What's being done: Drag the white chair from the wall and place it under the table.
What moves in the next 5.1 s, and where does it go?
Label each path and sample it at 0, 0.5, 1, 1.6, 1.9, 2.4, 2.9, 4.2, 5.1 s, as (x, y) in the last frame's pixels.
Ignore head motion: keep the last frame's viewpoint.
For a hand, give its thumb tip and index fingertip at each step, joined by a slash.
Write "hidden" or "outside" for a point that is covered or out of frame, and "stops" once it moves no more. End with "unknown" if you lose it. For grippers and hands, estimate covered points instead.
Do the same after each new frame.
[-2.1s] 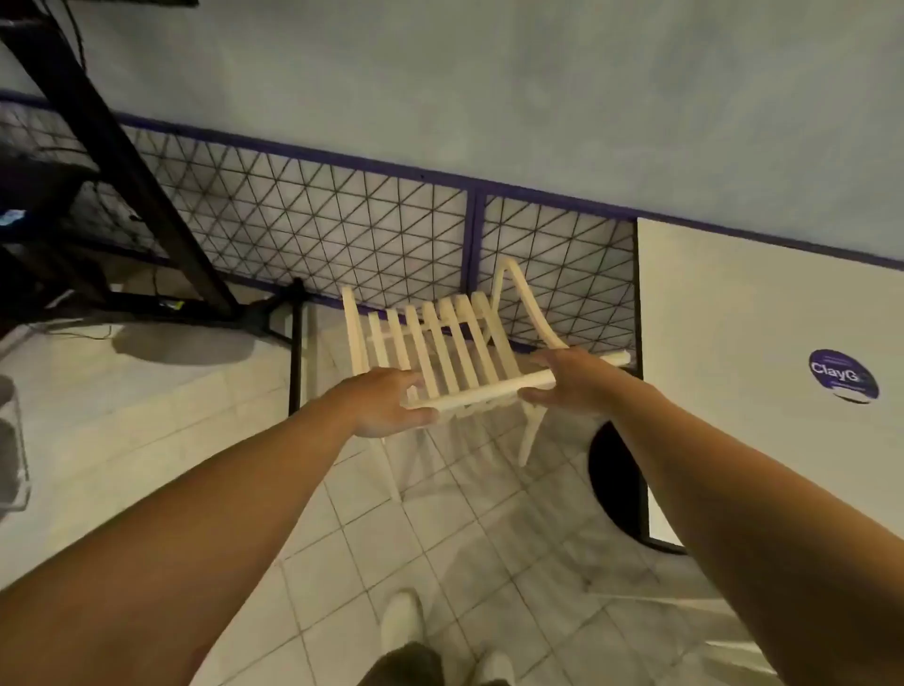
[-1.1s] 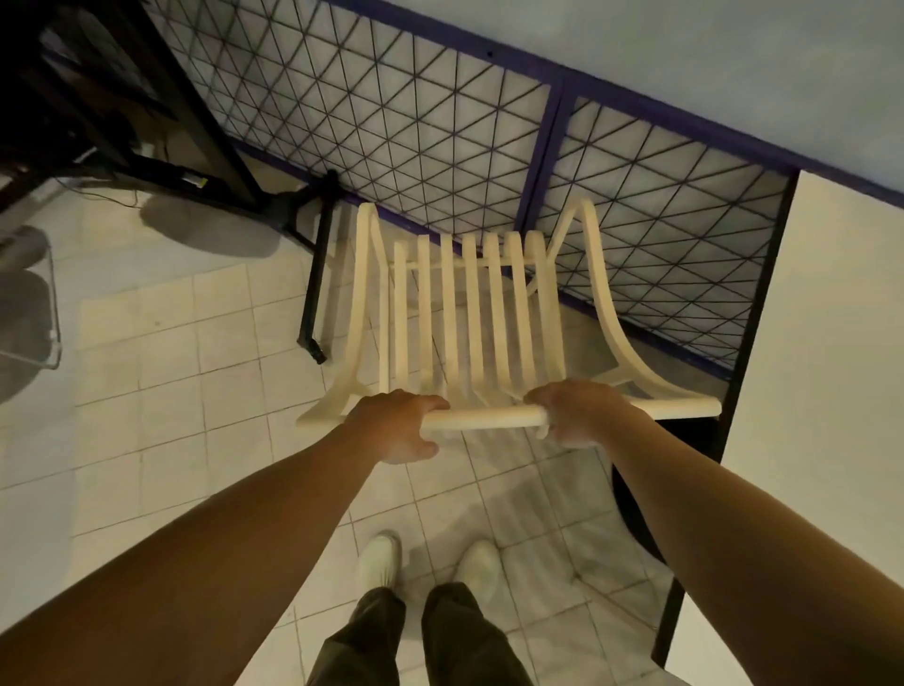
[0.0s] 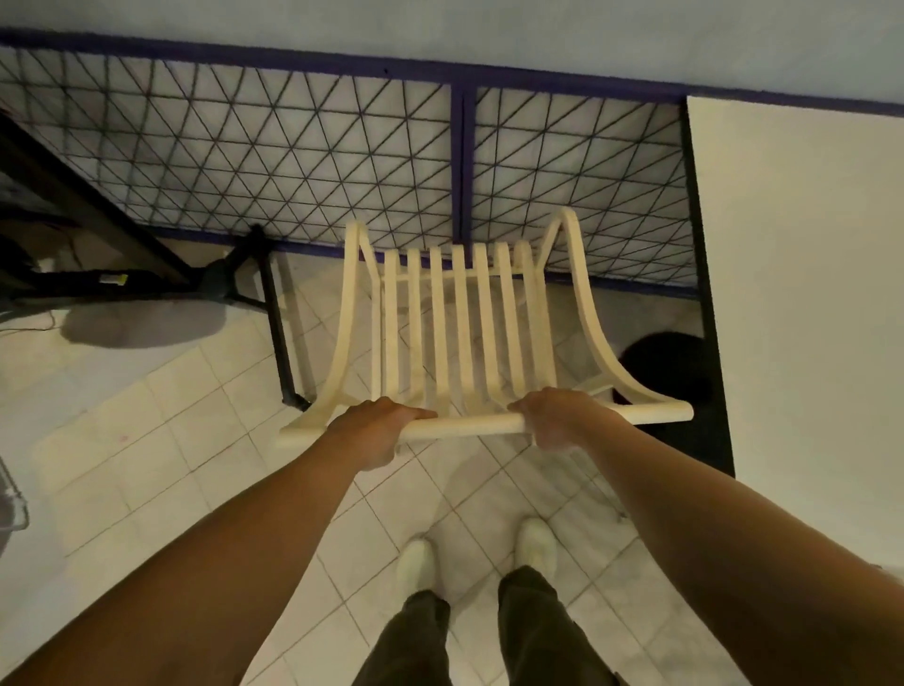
white slatted armchair: (466, 339) (449, 359) (454, 361) (449, 364) (436, 365) (435, 366) (437, 367) (430, 358) (432, 346)
left hand: (386, 439)/(438, 406) (340, 435)/(403, 417) (367, 447)/(397, 417) (345, 437)/(401, 416) (331, 435)/(389, 417) (308, 409)/(371, 405) (314, 386)/(371, 397) (313, 383)/(364, 391) (317, 331)/(361, 357)
right hand: (541, 437)/(506, 406) (494, 470)/(475, 443) (506, 480)/(473, 436) (516, 479)/(473, 435) (498, 482)/(459, 437) (468, 493)/(438, 441) (446, 499)/(430, 444) (429, 498)/(419, 441) (390, 473)/(392, 425)

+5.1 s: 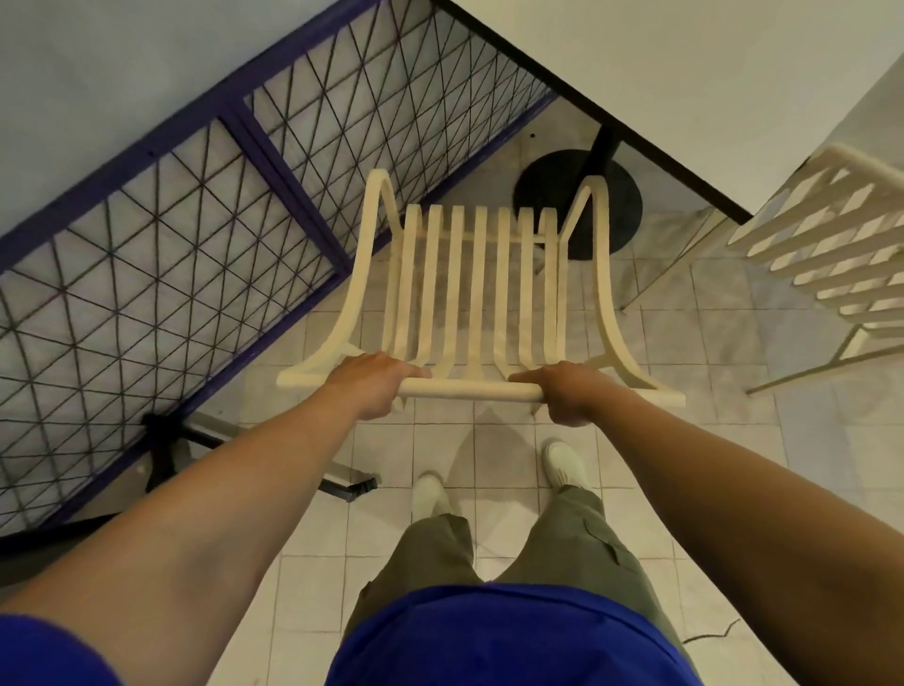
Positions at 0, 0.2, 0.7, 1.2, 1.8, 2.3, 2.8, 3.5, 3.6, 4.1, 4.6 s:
white slatted armchair: (476, 303) (472, 303) (484, 300) (477, 296) (449, 286) (439, 282) (447, 285) (441, 272) (436, 263) (411, 244) (396, 243)
left hand: (384, 387)/(433, 369) (386, 388)/(431, 366) (379, 389)/(432, 365) (381, 387)/(431, 363) (330, 347)/(386, 339) (313, 312)/(367, 318) (324, 315)/(363, 318) (302, 294)/(361, 301) (295, 283)/(356, 291) (271, 249)/(331, 262) (263, 257)/(314, 262)
right hand: (551, 407)/(509, 383) (547, 408)/(510, 384) (561, 414)/(508, 376) (559, 408)/(512, 369) (498, 408)/(459, 361) (459, 406)/(434, 355) (448, 409)/(427, 361) (442, 402)/(419, 343) (434, 392)/(414, 334) (397, 365)/(383, 309) (370, 359)/(369, 310)

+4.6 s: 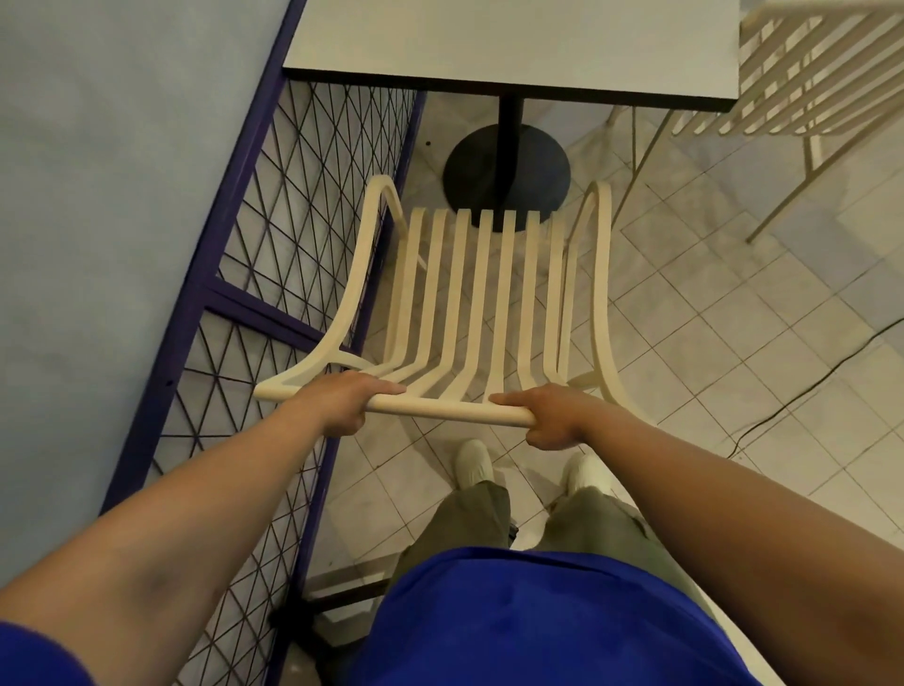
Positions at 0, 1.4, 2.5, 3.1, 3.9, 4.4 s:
white slatted armchair: (475, 317) (461, 334) (456, 323) (460, 318) (457, 323) (436, 285)
left hand: (361, 410)/(407, 383) (317, 433)/(384, 404) (312, 410)/(374, 384) (319, 404)/(382, 380) (352, 437)/(370, 387) (385, 380)/(378, 356)
right hand: (532, 434)/(491, 391) (500, 461)/(454, 413) (491, 446)/(444, 399) (498, 435)/(450, 393) (456, 445)/(451, 392) (452, 389)/(459, 352)

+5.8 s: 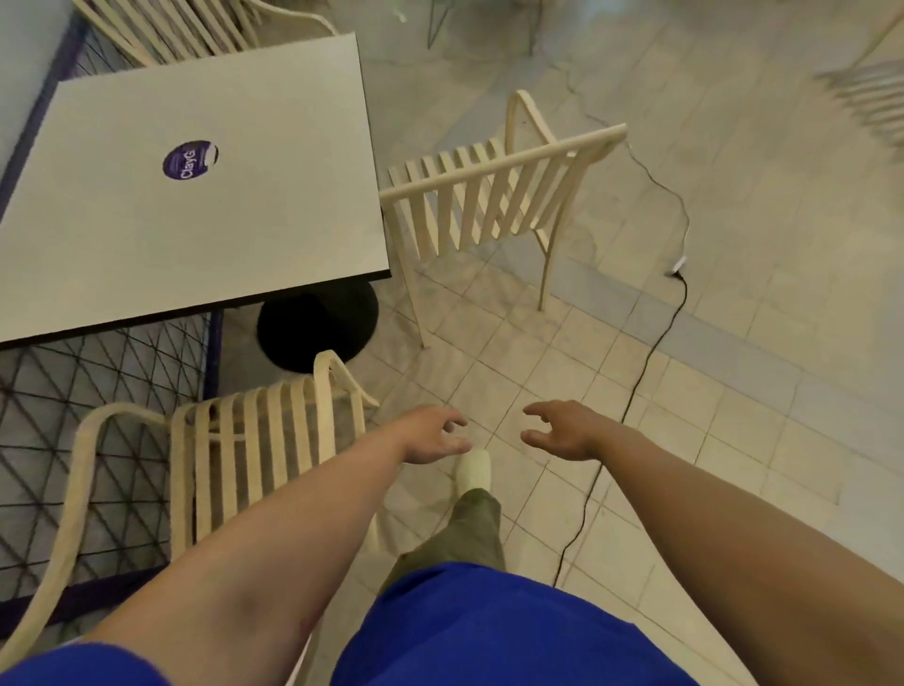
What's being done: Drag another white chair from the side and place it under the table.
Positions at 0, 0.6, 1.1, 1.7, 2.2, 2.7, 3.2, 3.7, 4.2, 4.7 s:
white slatted armchair: (473, 205) (473, 205) (473, 205) (472, 186) (473, 190) (478, 189) (499, 179) (505, 177) stops
left hand: (473, 444)/(466, 420) (488, 277)/(478, 272) (530, 197)/(515, 199) (472, 195)/(463, 187) (446, 201)/(475, 183) (458, 201)/(486, 181) (520, 192)/(535, 165) (558, 177)/(558, 155) stops
right hand: (521, 433)/(526, 406) (535, 262)/(536, 253) (556, 183)/(543, 177) (541, 171)/(521, 167) (558, 168)/(515, 170) (568, 162)/(525, 166) (607, 135)/(565, 144) (625, 118)/(584, 132) (630, 114)/(590, 126) (631, 115)/(590, 128)

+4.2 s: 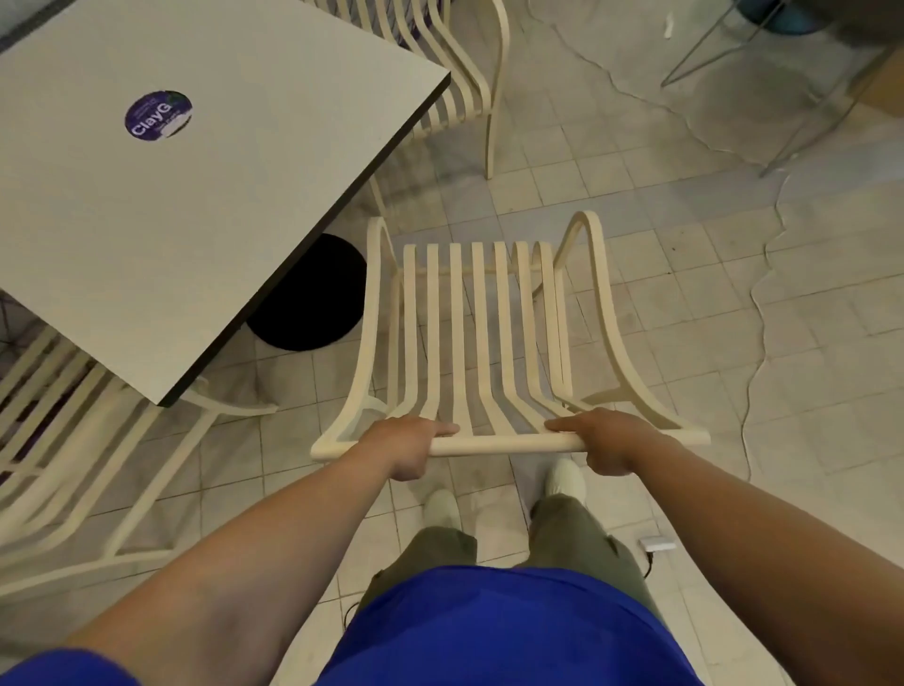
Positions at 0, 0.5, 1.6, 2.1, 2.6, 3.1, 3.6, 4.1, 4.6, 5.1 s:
white slatted armchair: (482, 347) (485, 347) (475, 360) (475, 361) (478, 360) (483, 362) (478, 365) (485, 360) (497, 362) (499, 366)
left hand: (414, 454)/(457, 422) (412, 454)/(461, 420) (494, 501)/(515, 444) (495, 502)/(516, 445) (520, 506)/(535, 443) (586, 486)/(574, 422) (595, 489)/(579, 419) (590, 490)/(584, 420) (619, 496)/(604, 425) (600, 518)/(598, 443)
right hand: (594, 454)/(545, 416) (599, 452)/(542, 418) (644, 406)/(582, 399) (647, 401)/(591, 392) (652, 387)/(596, 387) (670, 338)/(615, 355) (670, 334)/(619, 340) (682, 318)/(628, 336) (698, 326)/(647, 333) (697, 329)/(642, 351)

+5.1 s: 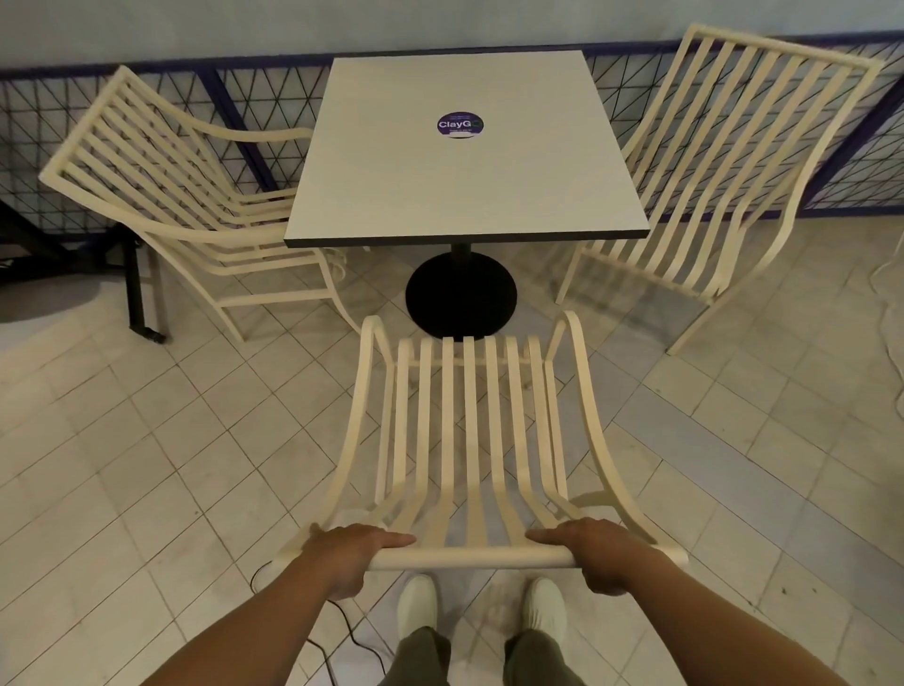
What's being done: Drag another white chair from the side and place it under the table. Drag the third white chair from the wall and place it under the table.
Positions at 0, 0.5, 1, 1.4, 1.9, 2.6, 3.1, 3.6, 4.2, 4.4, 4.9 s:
white slatted armchair: (470, 444) (470, 437) (470, 439) (471, 438) (469, 435) (469, 436) (473, 436) (473, 433) (470, 424) stops
left hand: (344, 561)/(414, 530) (355, 555)/(418, 516) (367, 565)/(430, 522) (414, 574)/(430, 525) (441, 546)/(433, 518) (429, 566)/(433, 528) (442, 558)/(437, 536) (440, 553)/(437, 531) (514, 532)/(503, 515) (585, 550)/(567, 533) outside/(718, 649)
right hand: (587, 568)/(527, 525) (589, 552)/(533, 507) (586, 560)/(527, 520) (558, 566)/(530, 517) (531, 546)/(537, 510) (575, 572)/(552, 522) (592, 558)/(536, 530) (593, 556)/(540, 529) (588, 542)/(594, 503) (663, 585)/(672, 546) outside

